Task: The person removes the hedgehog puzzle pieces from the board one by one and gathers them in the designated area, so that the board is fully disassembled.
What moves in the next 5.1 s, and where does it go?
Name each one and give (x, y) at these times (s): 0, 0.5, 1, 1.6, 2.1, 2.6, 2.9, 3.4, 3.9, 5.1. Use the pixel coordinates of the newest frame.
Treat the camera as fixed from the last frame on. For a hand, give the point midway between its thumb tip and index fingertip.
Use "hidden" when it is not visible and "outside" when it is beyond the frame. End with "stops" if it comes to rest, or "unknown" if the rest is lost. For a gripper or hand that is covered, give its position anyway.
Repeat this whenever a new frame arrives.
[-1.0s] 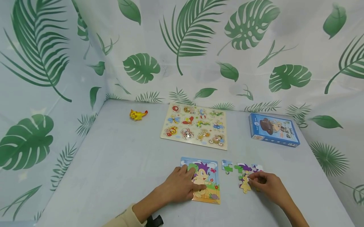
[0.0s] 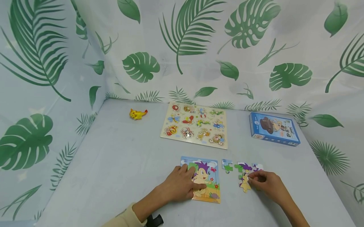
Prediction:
puzzle piece with purple spikes and red flower: hidden hidden hidden hidden (190, 176) (188, 177) (190, 178) (191, 177) (209, 174) (228, 181)
right hand: (254, 180) (254, 180) (254, 180) (235, 170) (200, 174) (198, 174) (199, 173) (200, 174) (219, 170) (238, 177)

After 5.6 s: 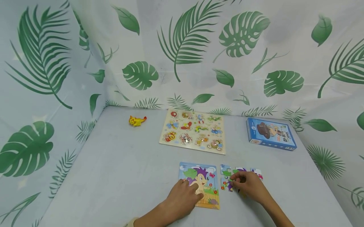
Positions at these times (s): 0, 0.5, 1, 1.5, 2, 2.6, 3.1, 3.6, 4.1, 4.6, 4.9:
green and orange corner puzzle piece: (212, 201) (212, 201) (212, 201) (212, 201) (212, 201) (212, 201) (210, 199) (210, 198) (210, 197) (228, 195) (253, 200)
right hand: (236, 182) (236, 182) (236, 182) (236, 182) (236, 180) (220, 193) (218, 196) (219, 195) (220, 194) (239, 193) (264, 197)

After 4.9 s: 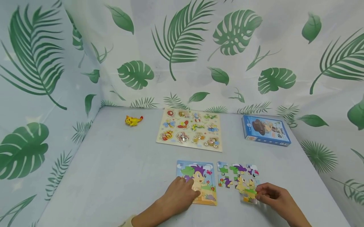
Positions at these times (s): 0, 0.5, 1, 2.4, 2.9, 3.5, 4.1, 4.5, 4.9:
green and orange corner puzzle piece: (249, 195) (260, 202) stops
yellow-orange puzzle piece with hedgehog legs: (199, 199) (199, 199) (199, 199) (199, 199) (199, 199) (199, 199) (195, 194) stops
left hand: (202, 194) (203, 193) (203, 193) (202, 193) (200, 195) (191, 196) stops
right hand: (260, 192) (270, 199) (269, 198) (268, 199) (268, 193) (207, 190) stops

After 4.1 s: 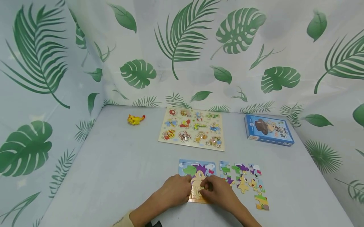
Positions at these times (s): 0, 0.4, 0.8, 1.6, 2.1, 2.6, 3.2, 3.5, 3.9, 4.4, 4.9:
yellow-orange puzzle piece with hedgehog legs: (197, 194) (197, 193) (197, 193) (202, 190) (242, 200) (243, 200) stops
right hand: (207, 189) (207, 191) (208, 190) (214, 185) (252, 196) (254, 196) (254, 196) (253, 196) (253, 196) (253, 196) (248, 187)

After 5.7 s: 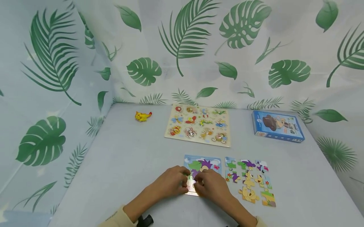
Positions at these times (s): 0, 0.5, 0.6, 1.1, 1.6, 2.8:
corner puzzle piece with red fruit and grass: (191, 187) (190, 184) (191, 184) (203, 182) (232, 190) (231, 191)
right hand: (202, 182) (202, 181) (201, 181) (215, 179) (243, 187) (242, 189)

